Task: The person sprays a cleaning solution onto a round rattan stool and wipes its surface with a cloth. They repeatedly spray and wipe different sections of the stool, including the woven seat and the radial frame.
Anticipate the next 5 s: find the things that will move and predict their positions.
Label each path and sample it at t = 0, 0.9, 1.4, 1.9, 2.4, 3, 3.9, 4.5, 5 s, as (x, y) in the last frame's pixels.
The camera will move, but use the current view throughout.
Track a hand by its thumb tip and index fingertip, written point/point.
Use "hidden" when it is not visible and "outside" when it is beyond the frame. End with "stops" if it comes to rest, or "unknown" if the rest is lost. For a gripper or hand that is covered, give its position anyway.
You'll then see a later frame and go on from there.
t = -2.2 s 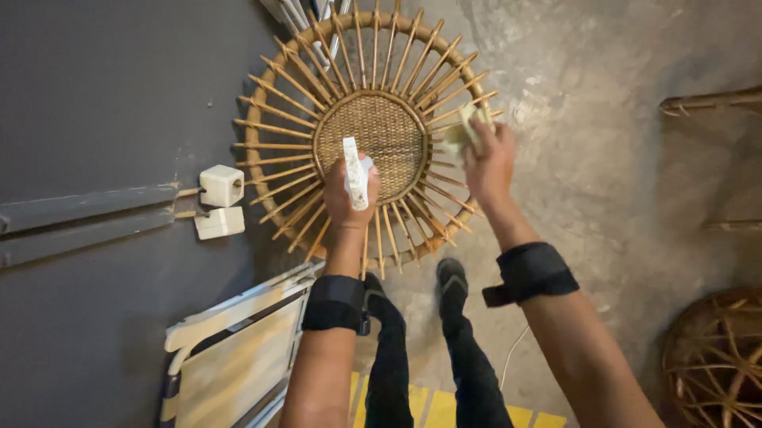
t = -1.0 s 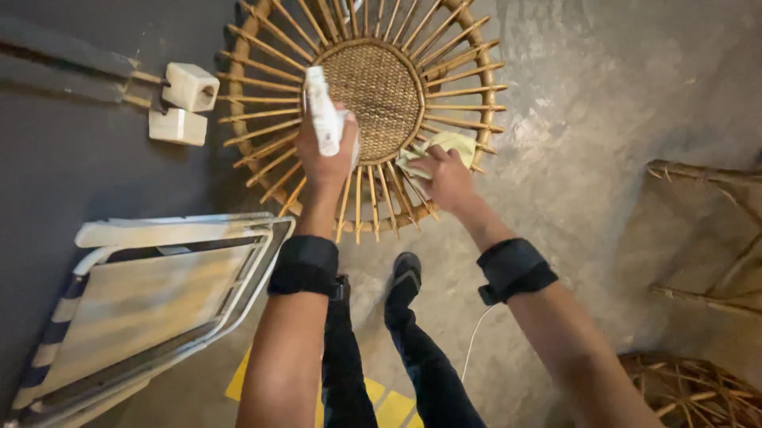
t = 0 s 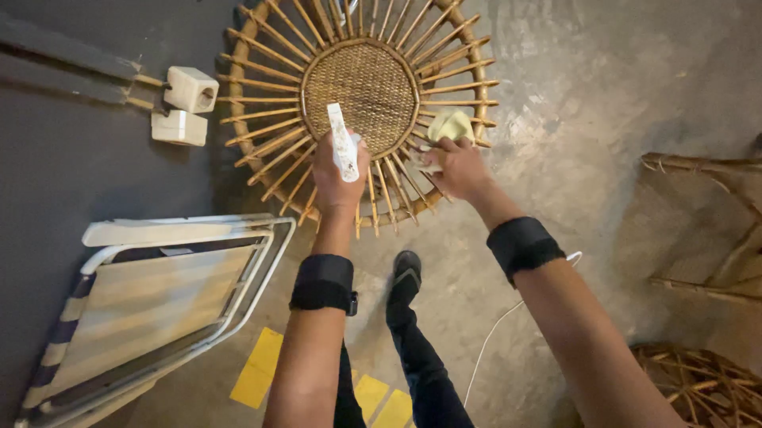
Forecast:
white spray bottle: (345, 145) (344, 152) (345, 149) (348, 148) (302, 157) (266, 165) (265, 165) (271, 160) (271, 161)
pale yellow cloth: (445, 133) (452, 104) (445, 123) (479, 162) (404, 142) (391, 153) (419, 209) (391, 139) (399, 149)
left hand: (361, 144)/(346, 132) (363, 148)/(346, 134) (363, 146)/(345, 130) (365, 146)/(348, 131) (320, 159)/(306, 145) (287, 162)/(273, 149) (284, 161)/(270, 146) (290, 156)/(273, 141) (294, 156)/(274, 144)
right hand: (434, 175)/(427, 162) (442, 146)/(430, 116) (431, 165)/(416, 149) (466, 193)/(454, 173) (408, 163)/(408, 126) (358, 180)/(366, 154) (396, 237)/(401, 214) (356, 171)/(378, 131) (389, 186)/(386, 150)

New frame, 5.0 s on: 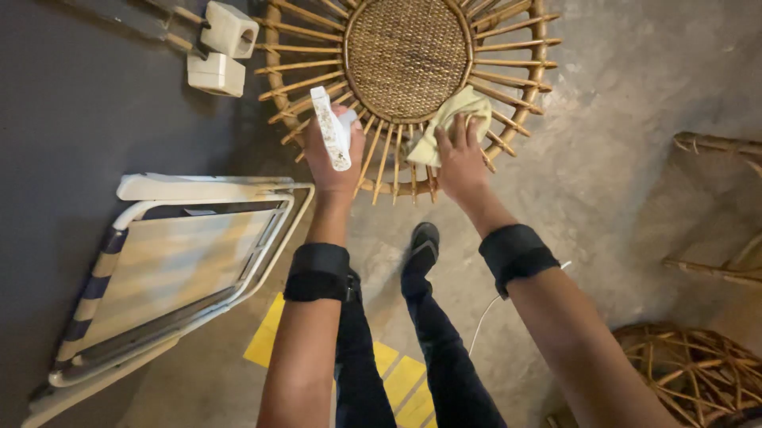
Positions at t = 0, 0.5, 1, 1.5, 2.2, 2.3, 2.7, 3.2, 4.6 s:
white spray bottle: (335, 128) (334, 132) (330, 126) (299, 99) (284, 22) (286, 26) (290, 10) outside (293, 23)
pale yellow cloth: (455, 122) (469, 156) (476, 167) (440, 106) outside outside outside (373, 39) (379, 51)
left hand: (357, 124)/(339, 111) (358, 131)/(342, 113) (355, 126)/(336, 109) (325, 101)/(308, 85) (309, 18)/(289, 8) (313, 21)/(291, 5) (314, 3)/outside outside (318, 12)/outside
right hand: (439, 160)/(441, 122) (468, 204)/(461, 173) (473, 195)/(479, 172) (440, 117)/(451, 91) (419, 7)/outside outside outside (382, 71)/(369, 49) (405, 89)/(376, 70)

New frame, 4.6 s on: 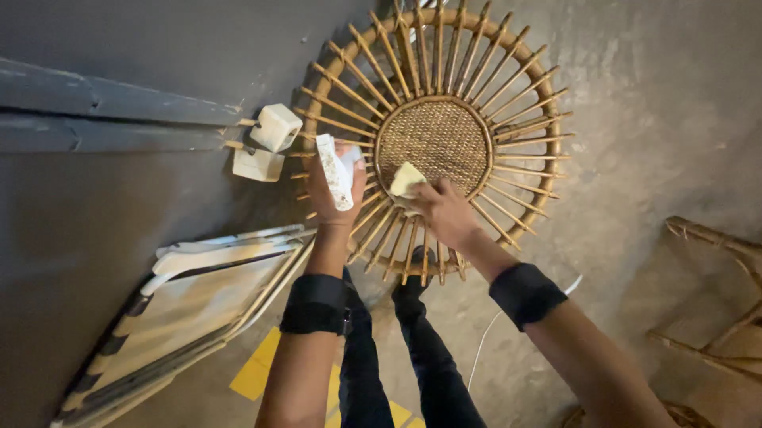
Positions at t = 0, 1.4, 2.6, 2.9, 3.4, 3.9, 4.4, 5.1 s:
pale yellow cloth: (406, 184) (475, 159) (421, 129) (436, 157) (445, 152) (447, 123) (470, 166) (430, 120)
right hand: (425, 219)/(402, 201) (461, 178)/(467, 156) (412, 169)/(406, 146) (432, 198)/(420, 176) (439, 187)/(432, 159) (429, 160)/(434, 128) (451, 201)/(456, 176) (425, 143)/(434, 100)

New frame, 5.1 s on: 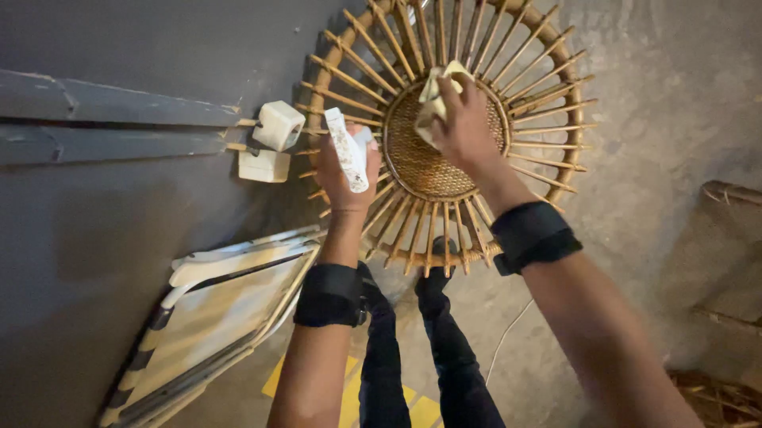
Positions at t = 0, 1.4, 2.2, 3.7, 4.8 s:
white spray bottle: (350, 151) (361, 142) (325, 211) (337, 220) (334, 211)
pale yellow cloth: (439, 99) (461, 181) (419, 159) (421, 221) (427, 255)
left hand: (374, 143)/(355, 128) (385, 140)/(365, 125) (345, 201)/(328, 192) (361, 218)/(346, 203) (358, 214)/(341, 198)
right hand: (436, 123)/(441, 76) (469, 213)/(456, 190) (415, 191)/(413, 166) (414, 225)/(435, 203) (419, 268)/(431, 254)

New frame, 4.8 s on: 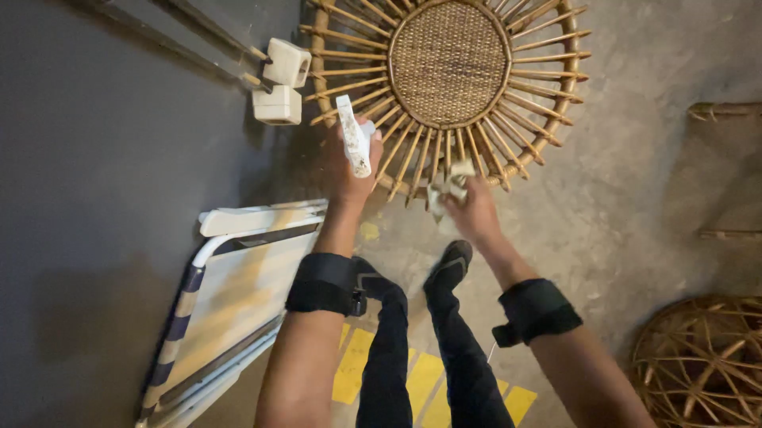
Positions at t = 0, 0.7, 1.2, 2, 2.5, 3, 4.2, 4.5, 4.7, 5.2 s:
white spray bottle: (356, 137) (355, 122) (359, 130) (355, 121) (392, 58) outside (478, 25) stops
pale yellow cloth: (448, 190) (419, 136) (407, 176) (458, 102) (458, 102) (458, 102) (456, 97) (453, 100) (418, 114) (395, 112)
left hand: (379, 135)/(361, 122) (376, 121)/(358, 106) (379, 125)/(360, 113) (376, 123)/(335, 103) (413, 56)/(381, 39) outside (463, 84)/(440, 54) (455, 107)/(444, 76) (413, 122)/(408, 96) (415, 139)/(404, 96)
right hand: (444, 198)/(453, 182) (421, 168)/(414, 146) (421, 203)/(408, 189) (481, 113)/(487, 69) (553, 69)/(556, 41) (577, 67)/(578, 38) (580, 70)/(583, 43) (566, 80)/(567, 54) (540, 91)/(537, 68) (442, 122)/(430, 95)

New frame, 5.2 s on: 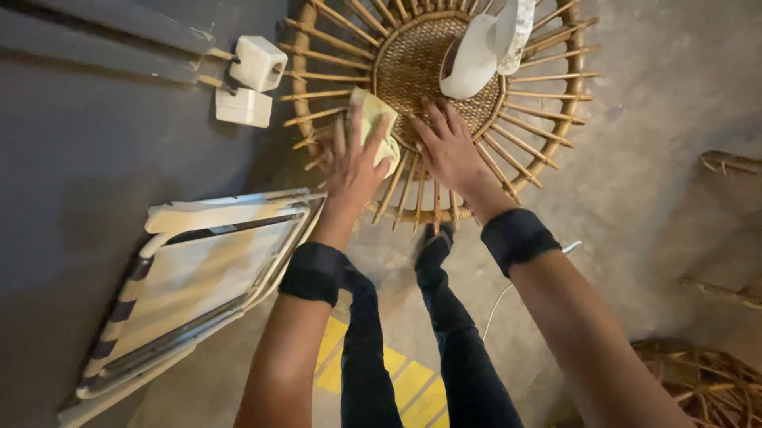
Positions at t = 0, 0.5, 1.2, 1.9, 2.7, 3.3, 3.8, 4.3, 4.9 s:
pale yellow cloth: (375, 127) (352, 155) (303, 169) (361, 95) (304, 135) (350, 42) (313, 92) (303, 148) (380, 3)
left hand: (391, 160)/(385, 115) (371, 186)/(366, 161) (321, 189)/(312, 163) (378, 133)/(371, 100) (326, 168)/(316, 145) (365, 88)/(365, 61) (341, 128)/(330, 99) (334, 182)/(323, 154) (380, 48)/(401, 27)
right hand: (422, 146)/(414, 116) (410, 156)/(405, 127) (405, 147)/(402, 109) (406, 156)/(400, 117) (405, 153)/(399, 115) (406, 155)/(400, 116) (403, 151)/(398, 116) stops

